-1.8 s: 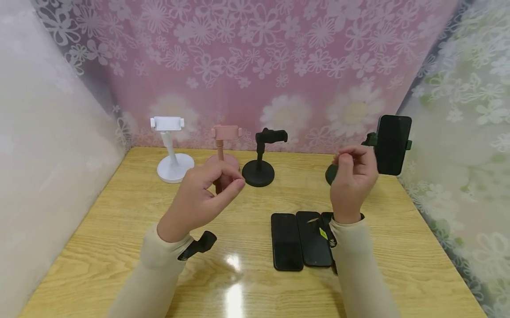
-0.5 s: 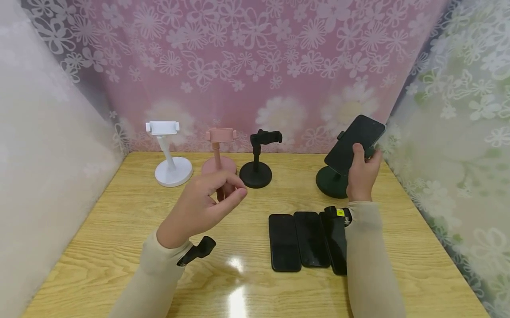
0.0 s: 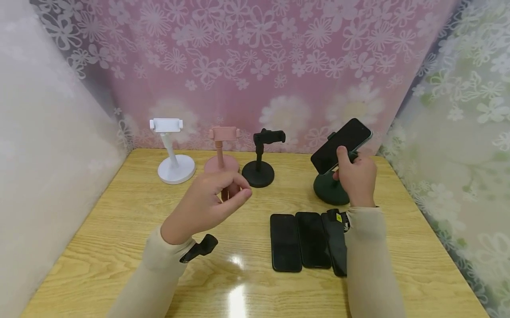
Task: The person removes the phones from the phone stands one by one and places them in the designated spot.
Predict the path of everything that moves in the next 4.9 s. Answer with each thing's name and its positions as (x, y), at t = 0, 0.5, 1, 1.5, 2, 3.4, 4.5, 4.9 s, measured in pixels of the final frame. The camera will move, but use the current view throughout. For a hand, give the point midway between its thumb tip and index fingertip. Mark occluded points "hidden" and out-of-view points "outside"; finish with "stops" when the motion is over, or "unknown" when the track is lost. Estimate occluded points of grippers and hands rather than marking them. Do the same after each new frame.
dark green phone stand: (331, 180) (324, 174) (256, 215) (229, 220) (219, 231) (211, 227) (209, 226) (197, 227)
black smartphone with light blue edges: (341, 147) (352, 138) (286, 174) (252, 195) (245, 211) (242, 206) (241, 205) (238, 204)
left hand: (255, 195) (249, 186) (243, 169) (237, 193) (231, 209) (238, 203) (240, 201) (229, 207)
right hand: (344, 159) (359, 155) (294, 175) (258, 190) (252, 210) (265, 210) (260, 198) (259, 196)

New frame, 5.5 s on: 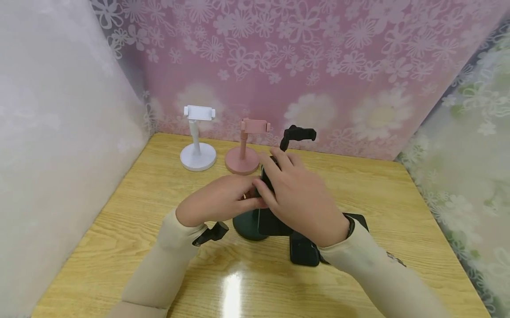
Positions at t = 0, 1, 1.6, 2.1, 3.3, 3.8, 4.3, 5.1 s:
dark green phone stand: (249, 218) (254, 218) (258, 216) (260, 220) (260, 221) (261, 221) (263, 220) (267, 223)
black smartphone with light blue edges: (276, 210) (286, 220) (296, 210) (301, 211) (302, 216) (305, 218) (309, 221) (324, 220)
left hand: (274, 202) (280, 199) (276, 199) (278, 201) (280, 200) (282, 200) (283, 203) (291, 196)
right hand: (264, 169) (271, 177) (280, 175) (280, 178) (281, 177) (281, 176) (282, 174) (295, 171)

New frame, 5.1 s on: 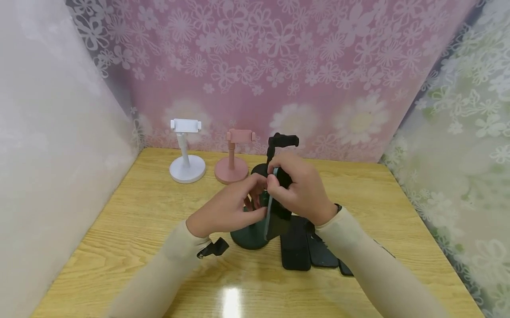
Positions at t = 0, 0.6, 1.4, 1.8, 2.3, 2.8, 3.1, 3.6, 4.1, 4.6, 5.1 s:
dark green phone stand: (253, 226) (256, 219) (259, 221) (259, 220) (259, 221) (257, 221) (255, 222) (255, 221) (253, 220) (253, 220) (263, 216)
black smartphone with light blue edges: (278, 206) (313, 179) (383, 236) (378, 242) stops
left hand: (275, 199) (277, 201) (278, 201) (278, 201) (279, 200) (278, 199) (277, 201) (275, 203) (267, 203) (262, 200) (262, 183)
right hand: (276, 174) (335, 158) (369, 211) (363, 217) (360, 219) unknown

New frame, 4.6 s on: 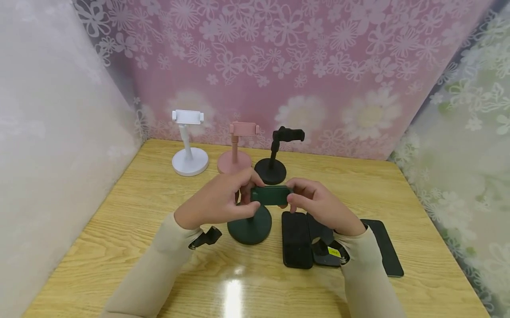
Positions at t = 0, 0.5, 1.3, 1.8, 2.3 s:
dark green phone stand: (254, 216) (265, 212) (322, 163) (319, 162) (317, 158)
left hand: (264, 196) (264, 178) (261, 178) (267, 192) (266, 205)
right hand: (288, 196) (299, 179) (366, 145) (357, 146) (354, 143)

